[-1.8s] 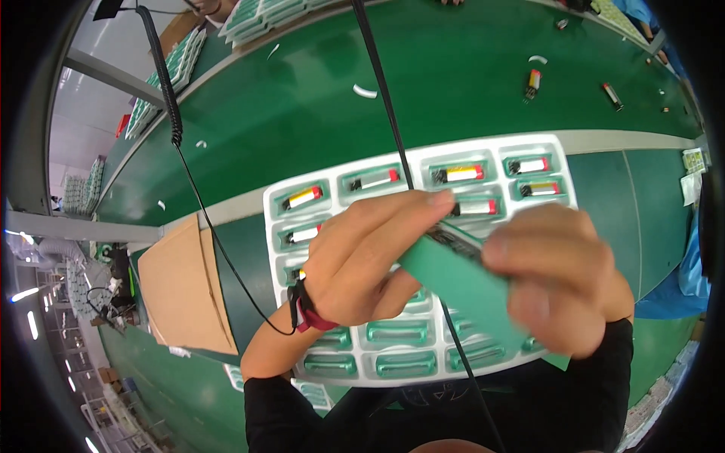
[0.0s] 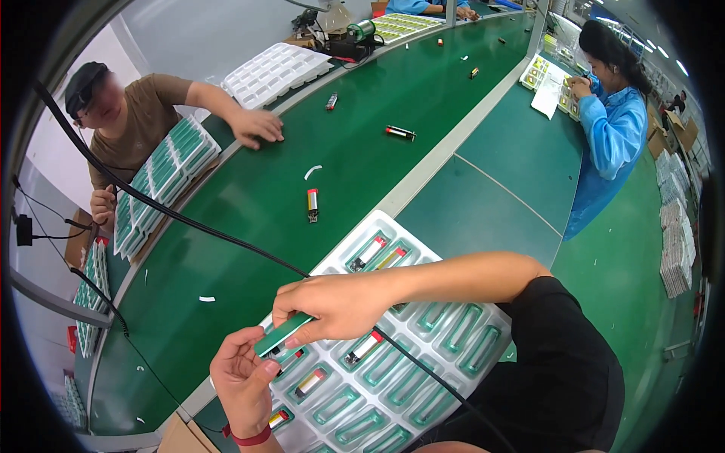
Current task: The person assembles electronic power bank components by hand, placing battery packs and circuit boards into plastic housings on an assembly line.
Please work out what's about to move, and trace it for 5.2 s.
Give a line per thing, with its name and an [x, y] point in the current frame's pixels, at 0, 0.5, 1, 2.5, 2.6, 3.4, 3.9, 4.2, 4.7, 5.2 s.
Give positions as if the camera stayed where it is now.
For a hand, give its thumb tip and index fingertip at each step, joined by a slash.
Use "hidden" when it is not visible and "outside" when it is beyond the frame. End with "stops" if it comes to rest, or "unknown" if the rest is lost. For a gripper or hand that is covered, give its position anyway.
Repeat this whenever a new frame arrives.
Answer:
green housing with battery and display: [283, 334] [274, 329] [309, 365] outside outside outside [297, 409] [277, 409] [296, 390] [287, 387]
left hand: [278, 365]/[255, 328] [273, 346]/[260, 324] [306, 396]/[293, 369] outside outside outside [293, 418]/[279, 402] [272, 413]/[255, 400] [294, 404]/[274, 386] [282, 395]/[264, 379]
right hand: [294, 350]/[289, 329] [287, 339]/[278, 317] [322, 382]/[304, 363] outside outside outside/[328, 452] [324, 421]/[326, 396] [302, 419]/[309, 403] [318, 398]/[300, 372] [318, 384]/[292, 361]

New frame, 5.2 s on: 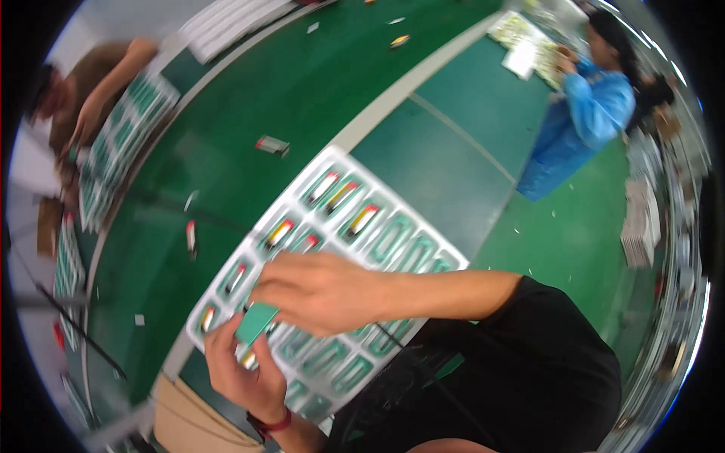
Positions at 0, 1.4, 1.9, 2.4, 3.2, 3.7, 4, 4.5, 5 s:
green housing with battery and display: [257, 322] [269, 380] [250, 366] [281, 361] [266, 334] [261, 324] [258, 326] [262, 308] [274, 318]
left hand: [253, 331]/[236, 317] [238, 387]/[233, 344] [248, 381]/[213, 361] [277, 379]/[267, 361] [270, 347]/[236, 327] [271, 356]/[240, 326] [269, 352]/[234, 324] [261, 329]/[234, 314] [274, 340]/[244, 324]
right hand: [284, 316]/[259, 295] [300, 377]/[283, 402] [284, 372]/[257, 356] [307, 370]/[291, 359] [288, 337]/[265, 323] [282, 319]/[257, 322] [267, 320]/[236, 291] [275, 317]/[256, 292] [287, 307]/[261, 303]

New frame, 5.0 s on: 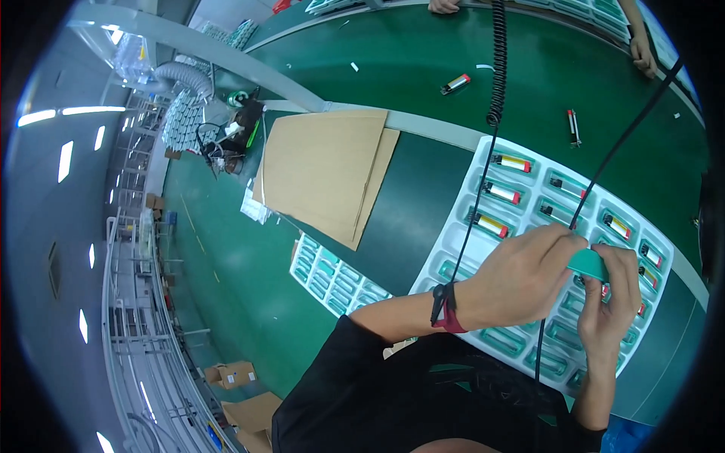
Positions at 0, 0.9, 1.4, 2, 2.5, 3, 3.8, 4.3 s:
green housing with battery and display: [587, 266] [570, 265] [577, 249] [615, 234] [571, 284] [491, 239] [475, 251] [472, 255]
red-tipped battery with circuit board: [455, 85] [455, 85] [455, 85] [455, 85] [455, 85] [455, 85] [388, 74] [390, 71]
left hand: [558, 269]/[581, 239] [550, 238]/[559, 215] [540, 229]/[577, 204] [577, 213]/[610, 191] [541, 253]/[577, 247] [462, 248]/[476, 221] [398, 76]/[383, 60] [391, 76]/[388, 61]
right hand: [589, 272]/[596, 248] [592, 282]/[604, 278] [607, 265]/[619, 239] [634, 251]/[647, 220] [594, 290]/[608, 273] [502, 259]/[505, 234] [483, 250]/[489, 244] [493, 268]/[494, 259]

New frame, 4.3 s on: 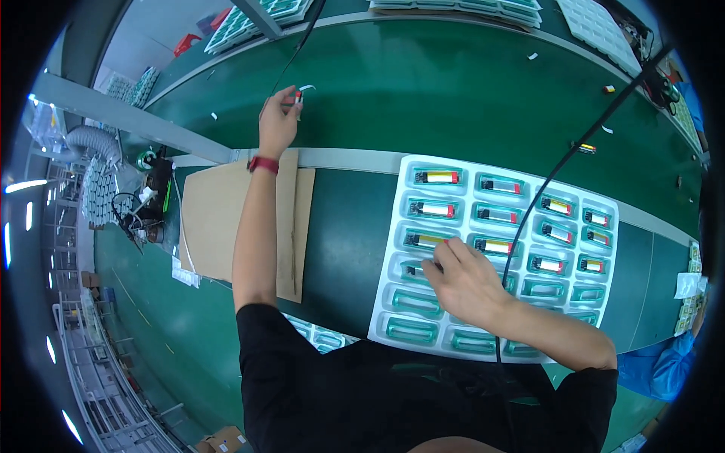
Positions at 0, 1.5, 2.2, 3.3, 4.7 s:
red-tipped battery with circuit board: [297, 100] [568, 348] [499, 372] [548, 268] [549, 212]
green plastic housing: [486, 279] [486, 279] [486, 279] [498, 163] [546, 209]
left hand: [298, 105]/[294, 90] [544, 335]/[560, 337] [480, 374]/[488, 361] [506, 197]/[480, 93] [544, 227]/[554, 196]
right hand: [444, 278]/[443, 269] [565, 343]/[548, 346] [496, 384]/[483, 368] [544, 291]/[540, 256] [568, 221]/[572, 208]

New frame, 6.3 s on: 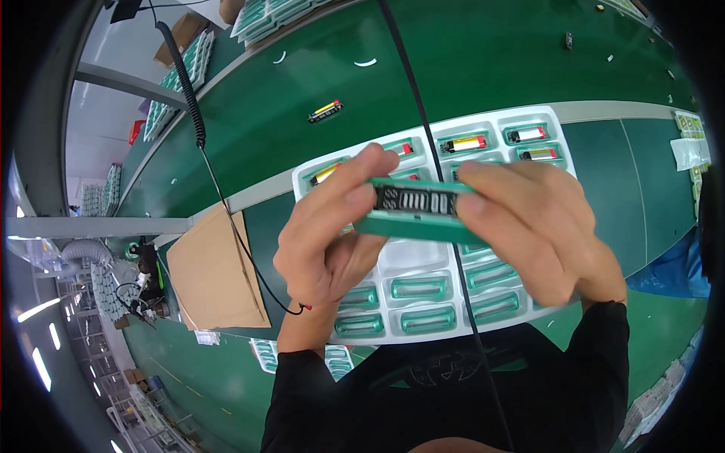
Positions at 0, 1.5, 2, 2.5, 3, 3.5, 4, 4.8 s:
red-tipped battery with circuit board: [421, 203] hidden [500, 253] [411, 256] [422, 258] stops
green plastic housing: [421, 217] [428, 188] [498, 247] [411, 257] [423, 258] stops
red-tipped battery with circuit board: [325, 111] [325, 111] [287, 126] [294, 121] [450, 210] [460, 207] [437, 177] [642, 43]
green plastic housing: [489, 245] [489, 245] [489, 245] [489, 245] [489, 245] [489, 245] [489, 245] [518, 232]
left hand: [403, 198]/[382, 166] [409, 188]/[393, 156] [280, 134]/[274, 117] [295, 129]/[290, 112] [417, 223]/[422, 187] [410, 227]/[416, 229] [387, 198]/[363, 171] [510, 253]/[523, 222]
right hand: [472, 200]/[471, 188] [473, 212]/[443, 170] [526, 256]/[521, 237] [434, 251]/[432, 242] [462, 236]/[447, 190] [479, 200]/[455, 193] [467, 226]/[438, 177] unknown

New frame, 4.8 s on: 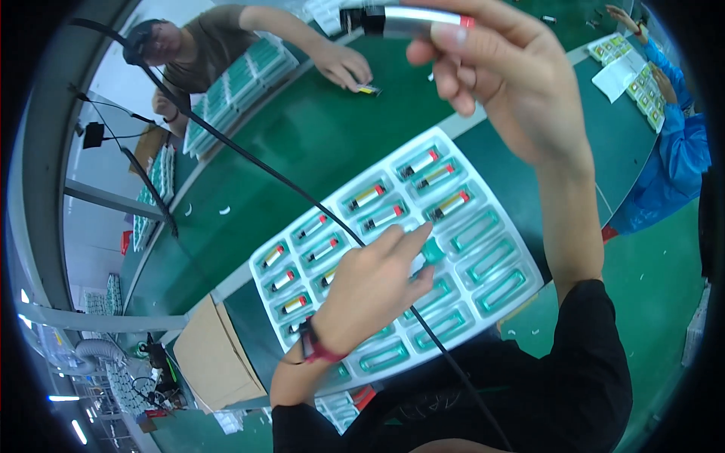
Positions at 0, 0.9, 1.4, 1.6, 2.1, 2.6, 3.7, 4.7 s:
red-tipped battery with circuit board: [408, 22] [309, 251] [316, 254] [315, 258] [314, 253] hidden [305, 273] [410, 283]
green plastic housing: [428, 254] [309, 263] [313, 253] [315, 254] [319, 249] [316, 244] [312, 281] [420, 278]
left hand: [423, 275]/[422, 244] [331, 272]/[291, 248] [332, 262]/[296, 248] [339, 264]/[299, 246] [337, 257]/[300, 250] [323, 261]/[292, 224] [309, 277]/[273, 264] [222, 428]/[220, 419]
right hand: [445, 23]/outside [345, 241]/[324, 206] [348, 246]/[335, 211] [349, 247]/[338, 216] [345, 243]/[341, 219] [340, 242]/[322, 211] [347, 255]/[321, 248] [444, 274]/[436, 261]

